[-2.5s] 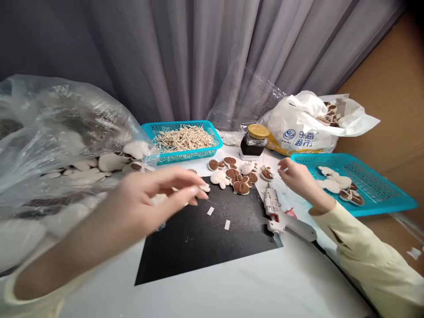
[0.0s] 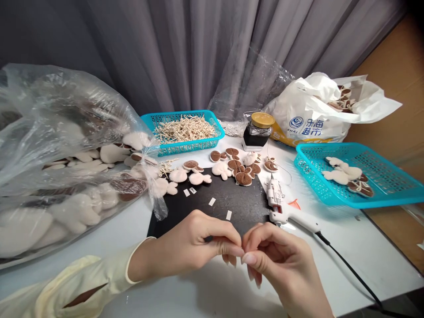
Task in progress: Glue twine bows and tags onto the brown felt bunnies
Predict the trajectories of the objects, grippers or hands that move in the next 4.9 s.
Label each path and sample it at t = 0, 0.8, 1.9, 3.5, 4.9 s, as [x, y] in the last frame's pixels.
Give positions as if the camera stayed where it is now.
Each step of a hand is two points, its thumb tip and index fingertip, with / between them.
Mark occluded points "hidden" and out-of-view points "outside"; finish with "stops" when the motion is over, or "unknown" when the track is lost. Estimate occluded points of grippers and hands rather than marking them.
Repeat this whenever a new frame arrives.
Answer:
left hand: [240, 250]/[241, 264] [235, 236]/[248, 222] [211, 199]/[202, 218] [233, 213]/[250, 233] [238, 236]/[250, 245]
right hand: [244, 257]/[251, 262] [250, 216]/[225, 233] [273, 207]/[237, 208] [285, 267]/[281, 227] [261, 304]/[239, 262]

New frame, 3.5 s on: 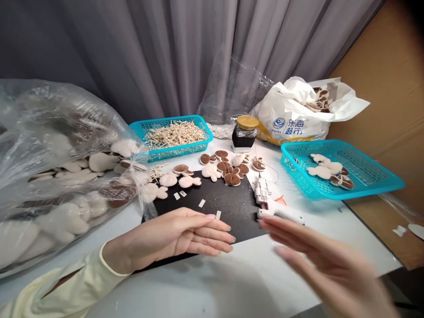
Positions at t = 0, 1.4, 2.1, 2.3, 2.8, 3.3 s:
left hand: [217, 213]/[234, 231] [218, 234]/[231, 242] [226, 264]/[216, 288] unknown
right hand: [267, 261]/[264, 224] [242, 297]/[220, 258] [307, 230]/[257, 238] [320, 218]/[283, 221] [304, 243]/[290, 219] [311, 225]/[301, 218]

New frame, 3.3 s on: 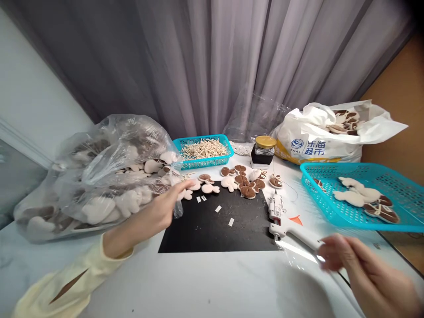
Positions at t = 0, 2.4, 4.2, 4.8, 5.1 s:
brown felt bunny with white back: [210, 188] [231, 214] [229, 215] [230, 222] [231, 229]
white hot glue gun: [282, 222] hidden [296, 227] [268, 231] [268, 231]
left hand: [182, 198]/[194, 184] [233, 215]/[233, 219] [230, 215]/[235, 218] [231, 224]/[235, 228] [228, 233]/[236, 230]

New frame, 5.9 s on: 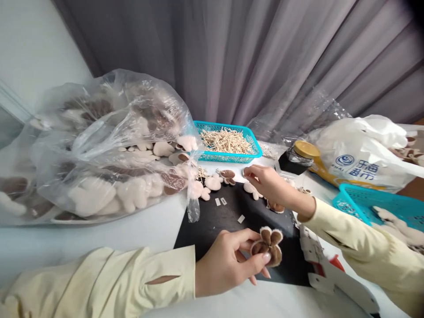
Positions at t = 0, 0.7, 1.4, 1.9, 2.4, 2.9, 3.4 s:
brown felt bunny with white back: [268, 246] [264, 238] [271, 247] [272, 247] [273, 250] [274, 253] [270, 240]
cream twine bow: [244, 173] [261, 187] [271, 237] [269, 240] [272, 244] [273, 249] [270, 236]
left hand: [270, 256]/[274, 250] [269, 247]/[271, 245] [277, 251]/[283, 252] [275, 245]/[282, 247] [274, 249]/[274, 255] [271, 254]/[272, 257] [277, 249]/[275, 243]
right hand: [248, 176]/[245, 178] [266, 191]/[261, 193] [315, 275]/[287, 242] [315, 285]/[278, 257] [318, 291]/[290, 257] [291, 257]/[290, 263] [325, 256]/[312, 244]

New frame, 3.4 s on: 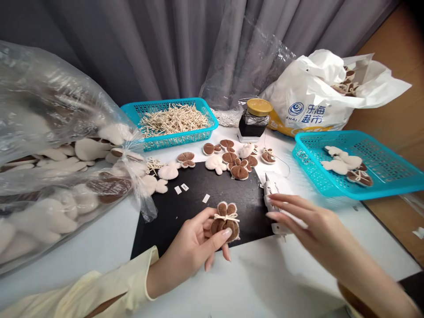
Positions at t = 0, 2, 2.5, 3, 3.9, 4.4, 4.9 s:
brown felt bunny with white back: [226, 222] [225, 213] [225, 213] [227, 225] [233, 240] [235, 256] [230, 243]
white hot glue gun: [274, 200] hidden hidden [297, 245] [279, 201] stops
cream twine bow: [226, 217] [224, 209] [224, 208] [225, 223] [232, 236] [235, 252] [230, 239]
left hand: [231, 229]/[233, 221] [229, 220]/[233, 216] [228, 219]/[234, 216] [230, 232]/[236, 230] [233, 254]/[241, 243] [231, 274]/[240, 261] [227, 257]/[236, 245]

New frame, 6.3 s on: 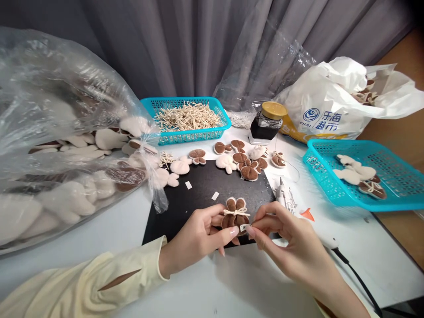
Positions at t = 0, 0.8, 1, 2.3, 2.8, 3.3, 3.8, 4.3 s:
brown felt bunny with white back: [235, 216] [238, 217] [241, 219] [248, 217] [243, 219] [241, 225] [347, 168] [347, 168]
left hand: [241, 230]/[245, 222] [242, 230]/[244, 227] [242, 226]/[246, 225] [244, 228]/[250, 221] [241, 227]/[247, 221] [241, 232]/[243, 232] stops
right hand: [252, 229]/[258, 227] [250, 227]/[250, 228] [250, 224]/[250, 232] [254, 224]/[254, 232] [251, 230]/[248, 234] [240, 232]/[244, 237] [368, 169]/[369, 172] [271, 153]/[270, 152]

